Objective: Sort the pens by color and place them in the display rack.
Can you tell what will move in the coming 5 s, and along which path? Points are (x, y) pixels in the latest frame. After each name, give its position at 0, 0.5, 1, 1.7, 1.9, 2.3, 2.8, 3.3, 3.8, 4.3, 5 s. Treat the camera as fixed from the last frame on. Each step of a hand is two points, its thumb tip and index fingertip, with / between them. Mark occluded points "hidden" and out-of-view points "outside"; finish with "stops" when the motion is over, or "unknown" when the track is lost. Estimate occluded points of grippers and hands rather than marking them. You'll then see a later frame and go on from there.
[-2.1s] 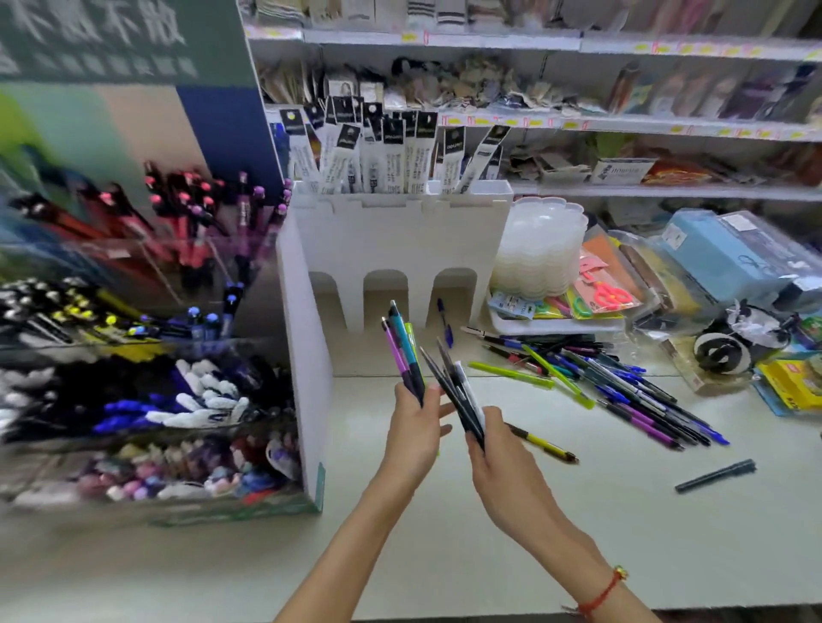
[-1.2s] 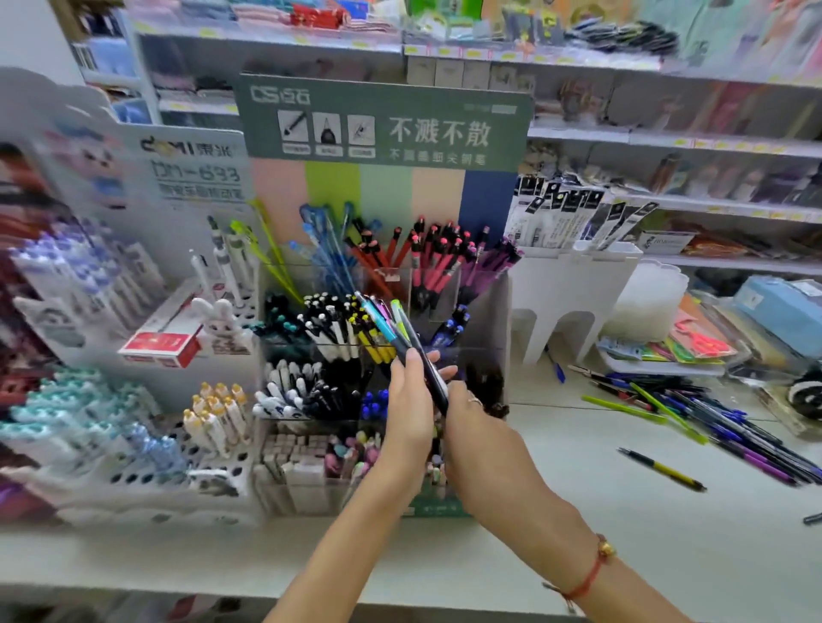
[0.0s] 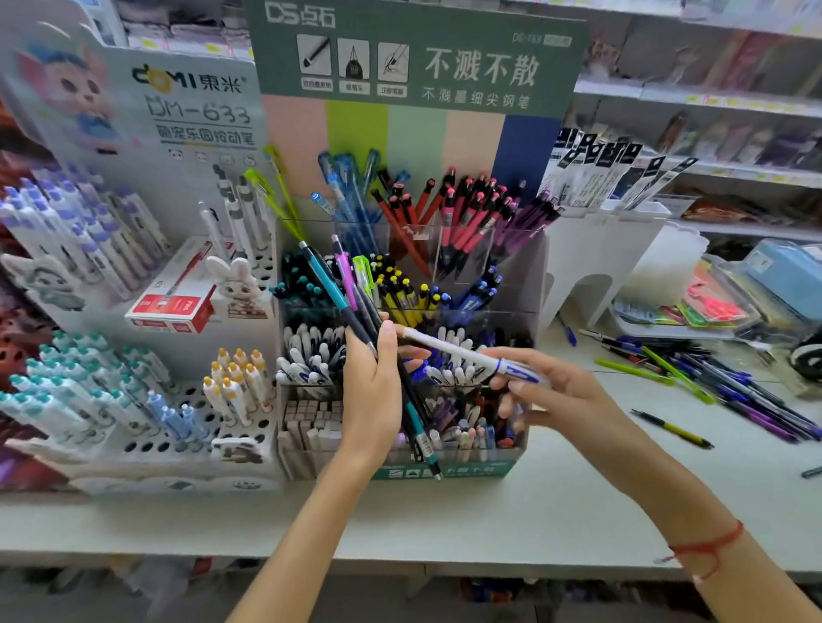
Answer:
white pen with blue trim: (470, 356) (487, 346) hidden hidden hidden hidden hidden hidden hidden hidden hidden
teal and black click pen: (337, 294) (275, 325) (278, 345) (268, 311) (261, 289) (259, 280) (243, 321) (237, 337) (230, 340) (200, 342) (210, 358)
teal and black click pen: (416, 426) (372, 446) (377, 458) (379, 393) (395, 394) (448, 370) (466, 351) (437, 343) (411, 336) (325, 260) hidden
slim black pen: hidden hidden hidden (359, 357) (373, 357) (444, 352) (443, 338) (378, 347) hidden hidden hidden
lime green pen: (365, 283) (307, 312) (302, 324) (296, 288) (286, 267) (293, 276) (280, 321) (279, 337) (271, 340) (244, 341) (252, 351)
purple and black click pen: (349, 283) (290, 315) (286, 320) (281, 295) (270, 272) (274, 269) (261, 316) (257, 334) (250, 333) (220, 334) (228, 345)
bunch of black pens: (399, 379) (347, 396) (340, 399) (339, 351) (332, 336) (322, 372) (294, 416) (288, 434) (281, 435) (265, 437) (268, 448)
left hand: (383, 318)/(396, 321) (330, 346)/(348, 348) (323, 353)/(341, 347) (331, 318)/(343, 314) (315, 292)/(334, 301) (310, 306)/(315, 305) (295, 352)/(306, 365) (288, 370)/(297, 378) (281, 372)/(286, 360) (261, 374)/(266, 365) (268, 383)/(280, 388)
right hand: (510, 383)/(481, 354) (503, 327)/(486, 335) (461, 365)/(454, 360) (388, 395)/(376, 425) (408, 399)/(401, 421) (462, 373)/(445, 362) (470, 338)/(446, 328) (383, 321)/(373, 325) (389, 343)/(400, 336) (316, 260)/(326, 257) (300, 268)/(302, 253)

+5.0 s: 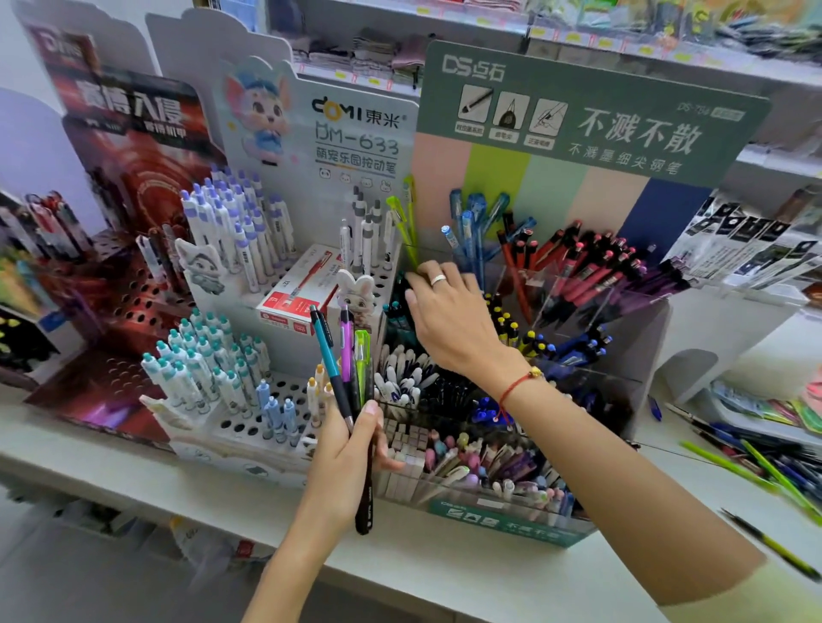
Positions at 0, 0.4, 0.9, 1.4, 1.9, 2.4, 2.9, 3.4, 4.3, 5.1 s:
teal and black click pen: (330, 364) (358, 338) (380, 319) (367, 318) (410, 332) (459, 259) hidden hidden hidden hidden
lime green pen: (362, 364) (388, 341) (497, 211) (431, 240) hidden hidden hidden hidden hidden hidden
purple and black click pen: (347, 355) (374, 332) (396, 312) (383, 314) (428, 335) (384, 349) (367, 350) (504, 347) (648, 286) hidden
bunch of black pens: (366, 462) (382, 437) (383, 417) (380, 403) (403, 428) (375, 447) (364, 460) (440, 439) (481, 392) (455, 414)
left hand: (376, 399)/(384, 406) (397, 375)/(402, 375) (409, 363)/(411, 366) (400, 363)/(403, 374) (438, 385)/(440, 389) (403, 395)/(410, 399) (389, 397)/(398, 405) (473, 406)/(480, 413) (478, 350)/(501, 339) (428, 385)/(466, 381)
right hand: (415, 293)/(416, 279) (388, 328)/(387, 331) (542, 195)/(540, 187) (442, 216)/(433, 185) (404, 275)/(411, 269) (478, 220)/(504, 209) (421, 297)/(428, 284) (533, 312)/(534, 295) (662, 277)/(676, 270) (473, 444)/(483, 407)

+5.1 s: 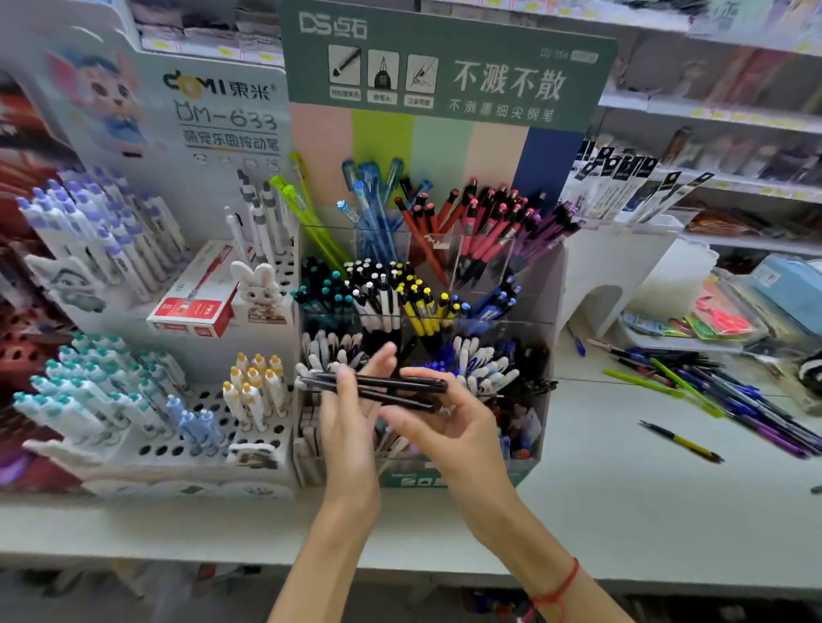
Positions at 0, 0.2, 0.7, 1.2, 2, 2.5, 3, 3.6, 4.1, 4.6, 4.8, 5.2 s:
bunch of black pens: (375, 388) (425, 365) (394, 367) (374, 371) hidden hidden hidden hidden hidden hidden hidden hidden
yellow and black click pen: (682, 442) (682, 442) (682, 442) (682, 442) (682, 442) (682, 442) (666, 407) (661, 407) (653, 425) (658, 416) (660, 408) (616, 387)
lime green pen: (645, 384) (645, 384) (645, 384) (645, 384) (645, 384) (645, 384) (645, 384) (660, 400) (650, 417) (671, 422) (663, 403) (634, 398)
dark teal capped pen: hidden hidden hidden hidden hidden hidden hidden (720, 399) (750, 423) (692, 397) (661, 399) (629, 393)
pair of purple click pens: hidden hidden hidden hidden hidden (768, 427) (768, 427) (751, 427) (780, 450) (755, 443) (724, 436) (713, 434)
pair of black pens: hidden hidden hidden hidden hidden hidden hidden (745, 424) (794, 485) (755, 464) (732, 463) (750, 472)
left hand: (345, 365)/(386, 354) (398, 357)/(420, 375) (351, 409)/(346, 360) (356, 400)/(349, 346) (506, 424)/(513, 410) (664, 448)/(680, 427) (653, 416)/(659, 404) (635, 428)/(641, 406) (644, 434)/(629, 418) (670, 408)/(674, 409) (663, 385)/(670, 394) (627, 370)/(636, 375)
right hand: (388, 413)/(397, 376) (462, 345)/(447, 345) (418, 349)/(403, 347) (392, 354)/(396, 322) (563, 457)/(556, 433) (758, 485)/(760, 453) (755, 456)/(768, 431) (755, 437)/(746, 426) (767, 462)/(769, 467) (728, 442)/(708, 444) (706, 440)/(674, 444) (699, 445)/(671, 456)

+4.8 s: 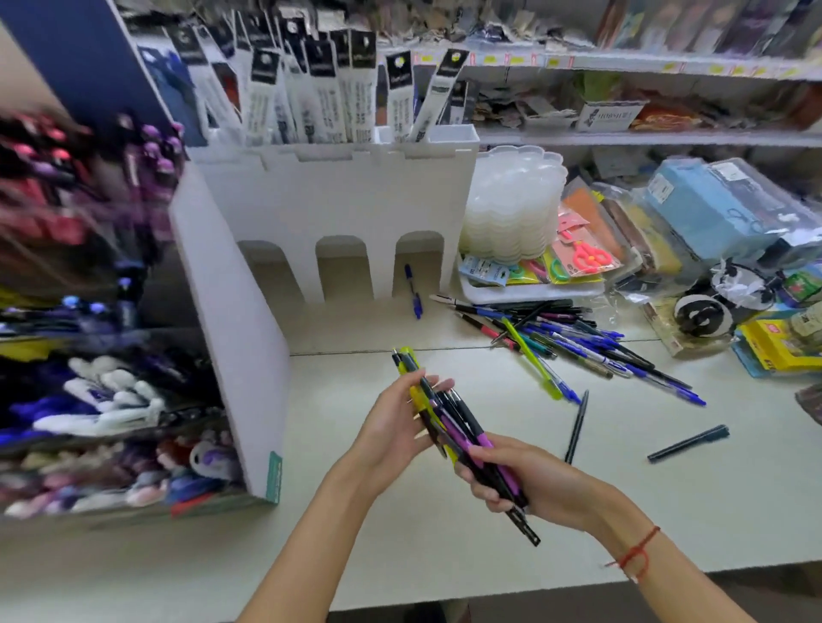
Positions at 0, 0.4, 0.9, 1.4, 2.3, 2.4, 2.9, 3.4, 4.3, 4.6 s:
yellow and black click pen: (421, 405) (267, 419) outside outside outside outside outside outside outside outside
lime green pen: (425, 398) (286, 435) outside outside outside outside outside outside outside outside
dark teal capped pen: (428, 392) (281, 429) outside outside (150, 393) (145, 398) (112, 411) outside outside (102, 310)
pair of purple click pens: (478, 443) (374, 485) outside outside (212, 381) (201, 386) (157, 382) outside (20, 275) (149, 281)
pair of black pens: (495, 473) (431, 529) (84, 465) outside (252, 336) (239, 344) (191, 345) outside (73, 223) (181, 240)
left hand: (430, 373)/(447, 382) (288, 391)/(312, 393) outside/(1, 466) outside outside outside outside outside outside outside
right hand: (462, 447)/(441, 447) (369, 496)/(359, 501) outside/(65, 473) outside (221, 362)/(224, 376) (212, 370)/(216, 378) (173, 375)/(182, 424) outside (71, 228)/(67, 316) (153, 260)/(174, 318)

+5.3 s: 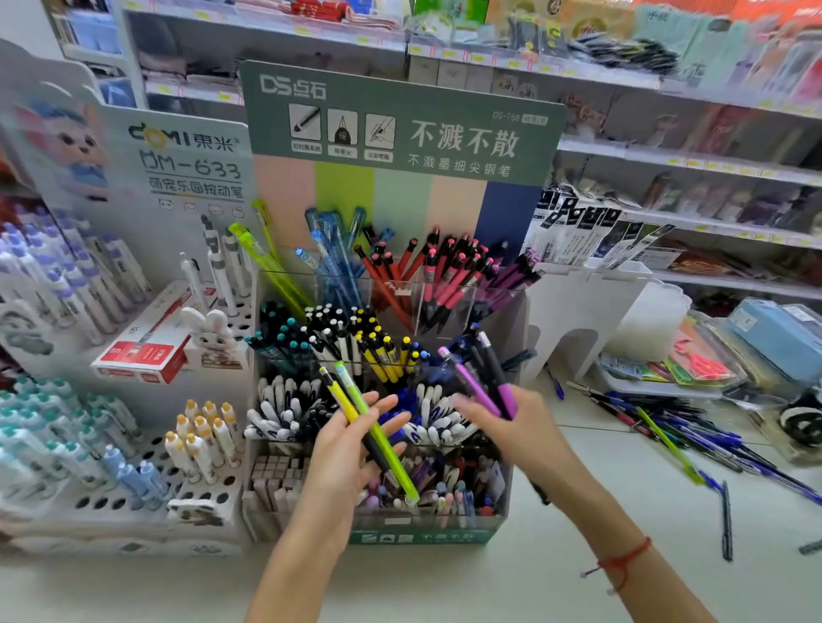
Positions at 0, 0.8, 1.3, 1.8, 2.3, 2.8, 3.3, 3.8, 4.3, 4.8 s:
yellow and black click pen: (352, 414) (377, 432) (386, 440) (385, 443) (398, 419) (385, 404) (387, 398) (424, 401) (458, 403) (395, 348)
lime green pen: (376, 432) (397, 459) (394, 470) (394, 471) (409, 456) (399, 439) (396, 436) (429, 436) (449, 439) (400, 389)
pair of purple click pens: (485, 385) (439, 444) (447, 451) (446, 456) (461, 436) (474, 410) (470, 456) (481, 412) (518, 377) (568, 257)
pair of black pens: (505, 414) (472, 491) (483, 519) (484, 495) (516, 483) (555, 428) (528, 433) (526, 447) (561, 398) (648, 225)
left hand: (376, 409)/(383, 393) (419, 422)/(418, 410) (425, 419)/(431, 430) (427, 420)/(432, 430) (453, 407)/(443, 422) (431, 382)/(428, 395) (453, 392)/(437, 423) (476, 388)/(476, 406) (506, 412)/(501, 435) (435, 342)/(450, 352)
right hand: (452, 400)/(472, 420) (419, 455)/(423, 472) (435, 449)/(444, 482) (449, 435)/(445, 473) (473, 438)/(465, 456) (499, 427)/(495, 403) (464, 429)/(463, 435) (478, 411)/(492, 445) (534, 351)/(502, 378) (607, 227)/(584, 246)

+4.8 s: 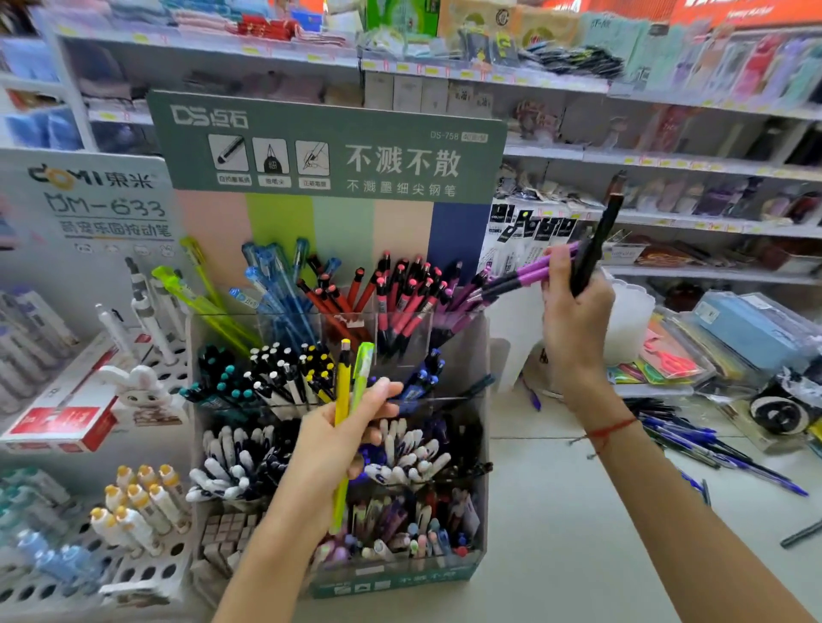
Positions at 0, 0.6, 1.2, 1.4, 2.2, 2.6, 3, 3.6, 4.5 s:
yellow and black click pen: (343, 392) (315, 417) (318, 426) (316, 468) (252, 509) (256, 521) (207, 549) (195, 540) (215, 529)
lime green pen: (351, 437) (326, 462) (327, 474) (325, 511) (279, 560) (291, 567) (234, 590) (217, 587) (225, 526)
pair of purple click pens: (520, 277) (467, 295) hidden hidden hidden hidden hidden hidden hidden
pair of black pens: (596, 241) (493, 252) (425, 423) (410, 417) (408, 459) (356, 493) (369, 455) (309, 436) hidden
left hand: (386, 380)/(404, 389) (362, 405)/(381, 408) (364, 408)/(391, 417) (382, 458)/(386, 446) (315, 484)/(325, 487) (325, 485)/(328, 479) (261, 502)/(288, 515) (225, 516)/(256, 504) (237, 497)/(271, 474)
right hand: (557, 245)/(535, 265) (462, 269)/(485, 254) (408, 369)/(395, 404) (402, 375)/(371, 400) (367, 437)/(367, 446) (361, 473)/(343, 475) (366, 469)/(358, 444) (294, 445)/(294, 428) (235, 449)/(233, 444)

